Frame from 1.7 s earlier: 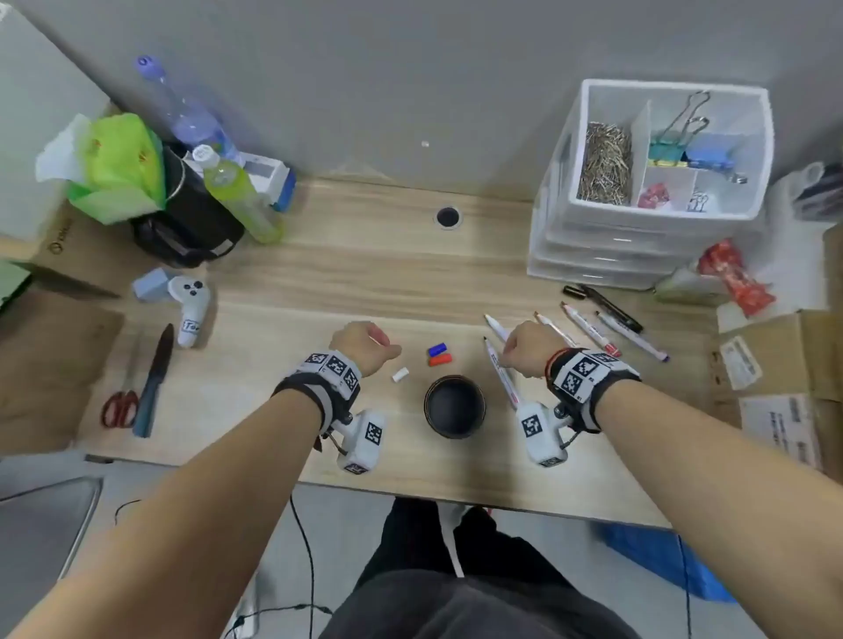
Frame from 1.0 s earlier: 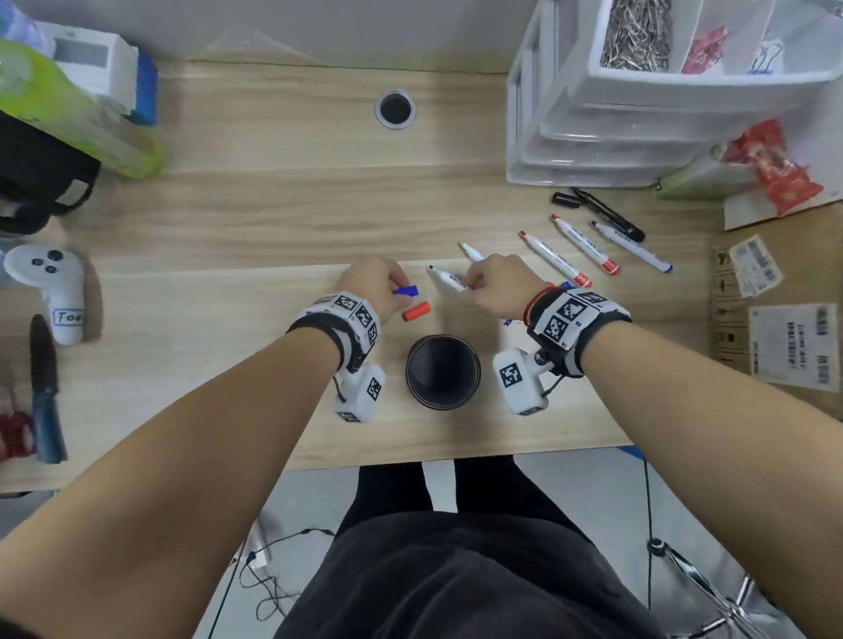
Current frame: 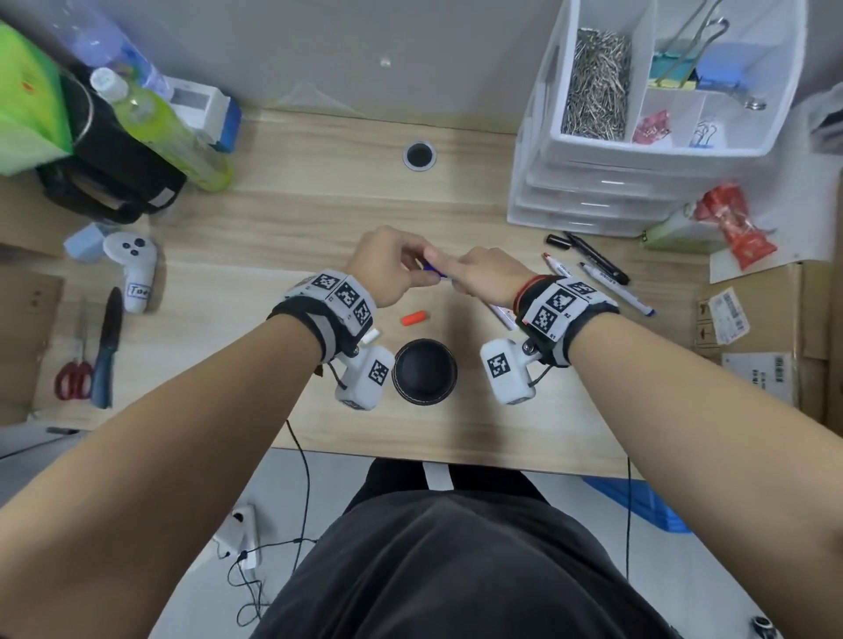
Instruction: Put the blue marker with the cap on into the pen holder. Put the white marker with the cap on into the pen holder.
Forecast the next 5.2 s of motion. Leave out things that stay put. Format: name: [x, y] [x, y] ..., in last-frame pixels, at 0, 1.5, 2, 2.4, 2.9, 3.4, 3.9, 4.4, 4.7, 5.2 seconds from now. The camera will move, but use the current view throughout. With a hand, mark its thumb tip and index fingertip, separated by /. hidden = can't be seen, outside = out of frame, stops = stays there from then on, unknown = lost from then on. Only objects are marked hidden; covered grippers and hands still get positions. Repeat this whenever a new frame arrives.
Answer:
blue whiteboard marker: [445, 275] [453, 339] stops
blue marker cap: [429, 267] [455, 311] stops
white marker: [502, 315] [502, 315] [481, 286] [470, 276] [447, 219] [439, 208] [456, 245] [470, 274] [477, 289] [470, 331]
white marker cap: [370, 336] [370, 336] [372, 333] [374, 331] [392, 232] [389, 208] [418, 220] [446, 232] [462, 238] [469, 309]
left hand: [437, 278]/[440, 265] [426, 287]/[417, 298] [415, 326]/[410, 306] [373, 337]/[371, 328] [394, 243]/[396, 230] [396, 227]/[399, 202] [420, 235]/[425, 168] [411, 268]/[413, 232] [423, 309]/[422, 288] [437, 335]/[441, 317]
right hand: [427, 251]/[456, 298] [498, 288]/[488, 274] [491, 310]/[496, 307] [481, 299]/[481, 293] [471, 220]/[466, 238] [469, 205]/[469, 220] [407, 201]/[480, 244] [453, 190]/[504, 236] [455, 239]/[453, 268] [462, 324]/[470, 304]

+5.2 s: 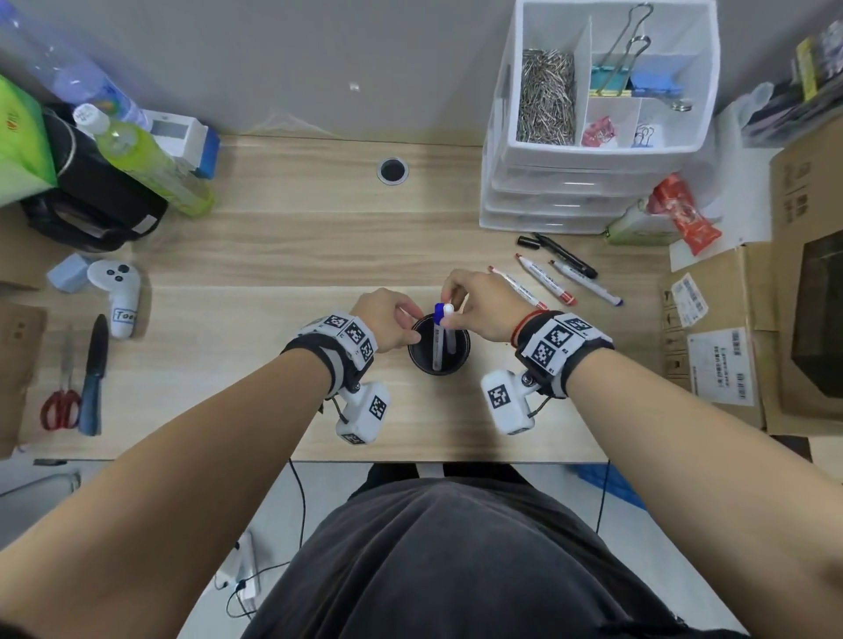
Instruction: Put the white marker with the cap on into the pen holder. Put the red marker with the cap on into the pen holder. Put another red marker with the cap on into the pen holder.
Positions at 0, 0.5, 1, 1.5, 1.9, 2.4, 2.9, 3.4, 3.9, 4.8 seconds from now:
red whiteboard marker: hidden [510, 282] [476, 267] [446, 253] [448, 248] hidden hidden hidden [455, 320] [453, 345]
red marker cap: [398, 323] [398, 323] [402, 302] [405, 260] [412, 247] [422, 203] [434, 230] [444, 254] [453, 275] [460, 323]
left hand: [419, 336]/[422, 319] [404, 316]/[396, 308] [405, 309]/[406, 299] [408, 274]/[410, 261] [417, 259]/[421, 243] [437, 225]/[437, 181] [439, 248]/[437, 181] [409, 280]/[405, 267] [429, 337]/[426, 311] [416, 301]/[427, 296]
right hand: [441, 323]/[448, 304] [535, 293]/[526, 291] [486, 279]/[486, 274] [463, 256]/[458, 258] [466, 252]/[460, 257] [427, 193]/[466, 243] [419, 213]/[481, 254] [457, 195]/[497, 245] [437, 296]/[448, 305] [561, 290]/[559, 280]

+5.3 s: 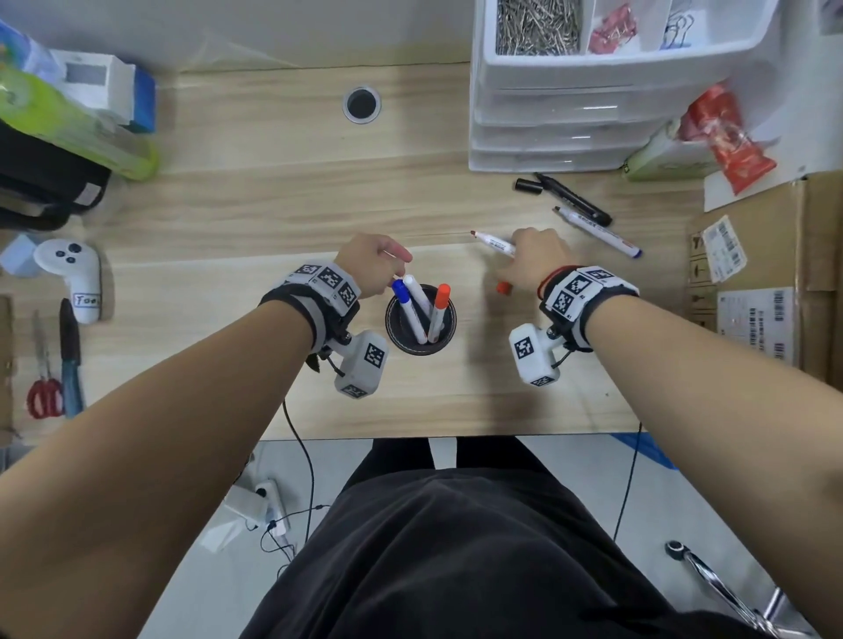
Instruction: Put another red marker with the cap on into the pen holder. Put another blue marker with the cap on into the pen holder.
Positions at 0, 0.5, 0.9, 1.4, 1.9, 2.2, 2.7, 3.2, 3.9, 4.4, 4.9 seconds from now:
red whiteboard marker: [497, 244] [453, 183] [410, 124] [375, 170] [377, 166] [378, 160] hidden hidden [396, 293] [406, 330] [406, 330]
red marker cap: [504, 287] [436, 217] [354, 166] [338, 154] [349, 153] [347, 145] [382, 157] [419, 168] [381, 248] [384, 312] hidden
blue whiteboard marker: [598, 232] [598, 232] [598, 232] [598, 232] [598, 232] [598, 232] [598, 232] [598, 232] [598, 232] [587, 231] [581, 231]
left hand: [395, 264]/[410, 260] [406, 215]/[406, 222] [347, 151]/[368, 171] [326, 141]/[348, 159] [330, 139]/[352, 155] [328, 132]/[351, 149] [369, 145]/[384, 153] [376, 211]/[381, 198] [362, 266]/[364, 262] [382, 235]/[386, 238] [485, 238]/[483, 238]
right hand: [499, 269]/[513, 261] [435, 221]/[447, 222] [395, 129]/[410, 179] [380, 170]/[405, 206] [378, 166]/[401, 208] [380, 160]/[403, 202] [364, 108]/[422, 190] [389, 136]/[445, 192] [356, 278]/[378, 271] [440, 226]/[445, 222] [609, 247]/[608, 236]

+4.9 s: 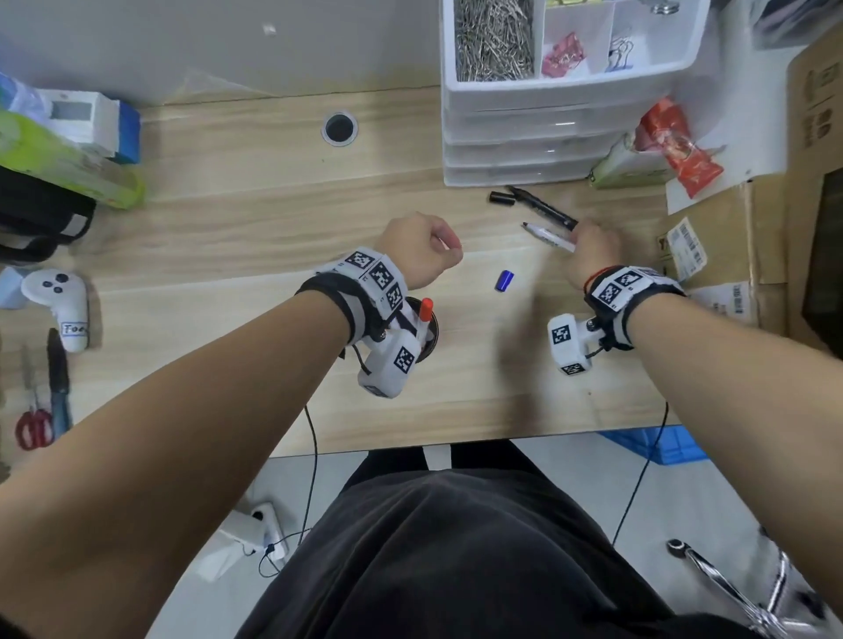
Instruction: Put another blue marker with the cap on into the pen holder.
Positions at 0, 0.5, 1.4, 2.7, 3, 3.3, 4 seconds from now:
blue whiteboard marker: [553, 238] [510, 249] [488, 171] hidden hidden hidden [407, 316]
blue marker cap: [504, 279] [502, 283] [420, 199] [421, 198] [416, 221] [412, 241] [405, 279]
left hand: [461, 249]/[459, 249] [474, 242]/[475, 245] [441, 201]/[432, 197] [414, 165]/[422, 186] [421, 173]/[448, 193] [358, 202]/[388, 218] [347, 252]/[363, 257]
right hand: [582, 253]/[581, 242] [492, 276]/[522, 278] [457, 193]/[476, 221] [433, 194]/[445, 244] [416, 190]/[449, 243] [402, 192]/[454, 241] [387, 303]/[392, 289]

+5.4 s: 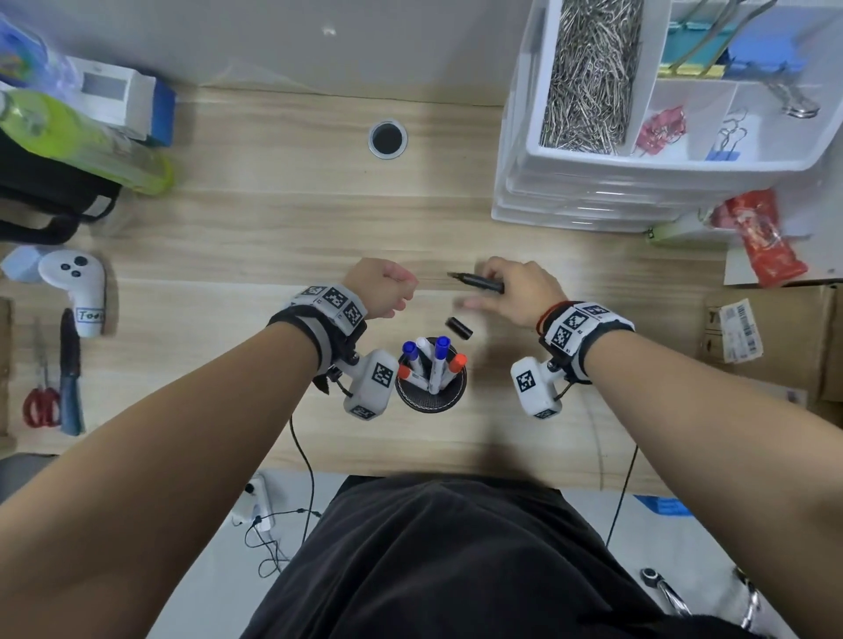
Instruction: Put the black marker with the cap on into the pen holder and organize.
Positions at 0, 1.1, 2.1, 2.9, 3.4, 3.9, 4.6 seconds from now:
blue whiteboard marker: [416, 365] [416, 365] [416, 365] [416, 365] [365, 247] [350, 199] [330, 136]
blue marker cap: [410, 349] [410, 349] [410, 349] [410, 349] [347, 220] [329, 165] [306, 95]
white marker: [428, 353] [428, 353] [428, 353] hidden hidden hidden [343, 115]
white marker cap: [421, 343] [421, 343] [421, 343] hidden hidden hidden [329, 94]
red whiteboard marker: [449, 375] [449, 375] [449, 375] hidden hidden hidden [364, 134]
red marker cap: [458, 362] [458, 362] [458, 362] [428, 284] [405, 225] [379, 169] [346, 97]
red whiteboard marker: [415, 379] [415, 379] [415, 379] [415, 379] [360, 264] [342, 213] [319, 147]
red marker cap: [403, 372] [403, 372] [403, 372] [403, 372] [336, 252] [316, 191] [290, 113]
blue whiteboard marker: [439, 369] [439, 369] [439, 369] [413, 297] [393, 244] [369, 201] [338, 147]
blue marker cap: [443, 347] [443, 347] [443, 347] [410, 275] [386, 221] [357, 173] [320, 112]
black marker: [481, 282] [406, 262] hidden [416, 380] [363, 273] [350, 215] [332, 141]
black marker cap: [458, 328] [363, 263] hidden [436, 312] [360, 229] [358, 180] [355, 117]
round black pen holder: [431, 379] [431, 379] [431, 379] [431, 379] [387, 273] [350, 215] [342, 159]
left hand: [412, 280]/[414, 282] [359, 282]/[361, 256] [383, 332]/[367, 261] [393, 373]/[417, 349] [366, 281]/[379, 252] [349, 223]/[355, 201] [319, 178]/[332, 131]
right hand: [461, 302]/[482, 286] [431, 245]/[433, 272] [353, 283]/[389, 334] [408, 334]/[420, 338] [368, 247]/[363, 210] [315, 192]/[317, 169] [362, 147]/[382, 121]

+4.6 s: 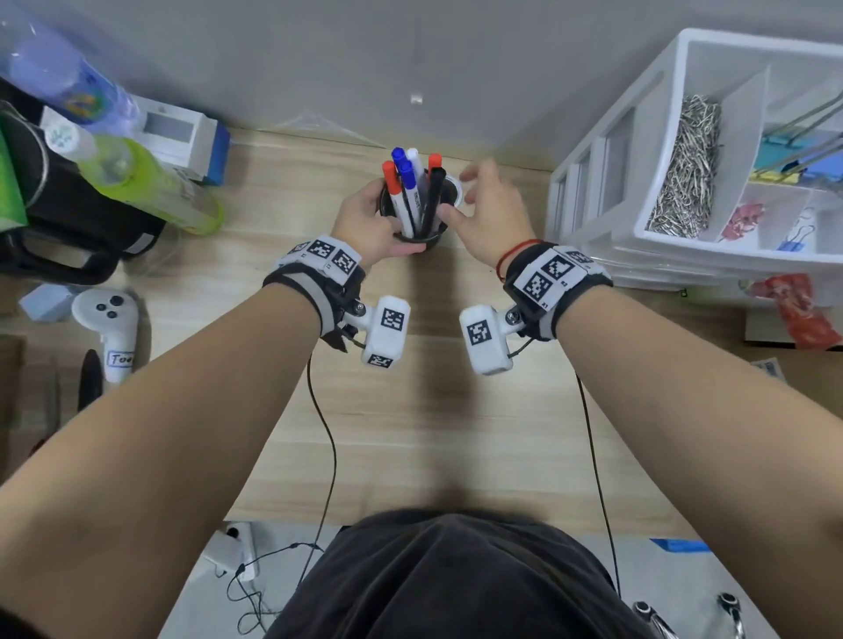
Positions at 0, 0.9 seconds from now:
blue whiteboard marker: [411, 195] [366, 134]
blue marker cap: [399, 158] [346, 90]
white marker: [418, 174] [391, 125]
white marker cap: [412, 155] [387, 106]
red whiteboard marker: [433, 191] [404, 140]
red marker cap: [435, 162] [409, 109]
red whiteboard marker: [399, 204] [357, 143]
red marker cap: [391, 177] [340, 111]
blue whiteboard marker: [414, 204] [384, 155]
blue marker cap: [407, 174] [378, 126]
black marker: [431, 206] [402, 154]
black marker cap: [437, 179] [407, 125]
round black pen holder: [415, 215] [384, 170]
left hand: [398, 234]/[416, 191] [378, 178]/[378, 149]
right hand: [443, 207]/[461, 184] [414, 148]/[424, 177]

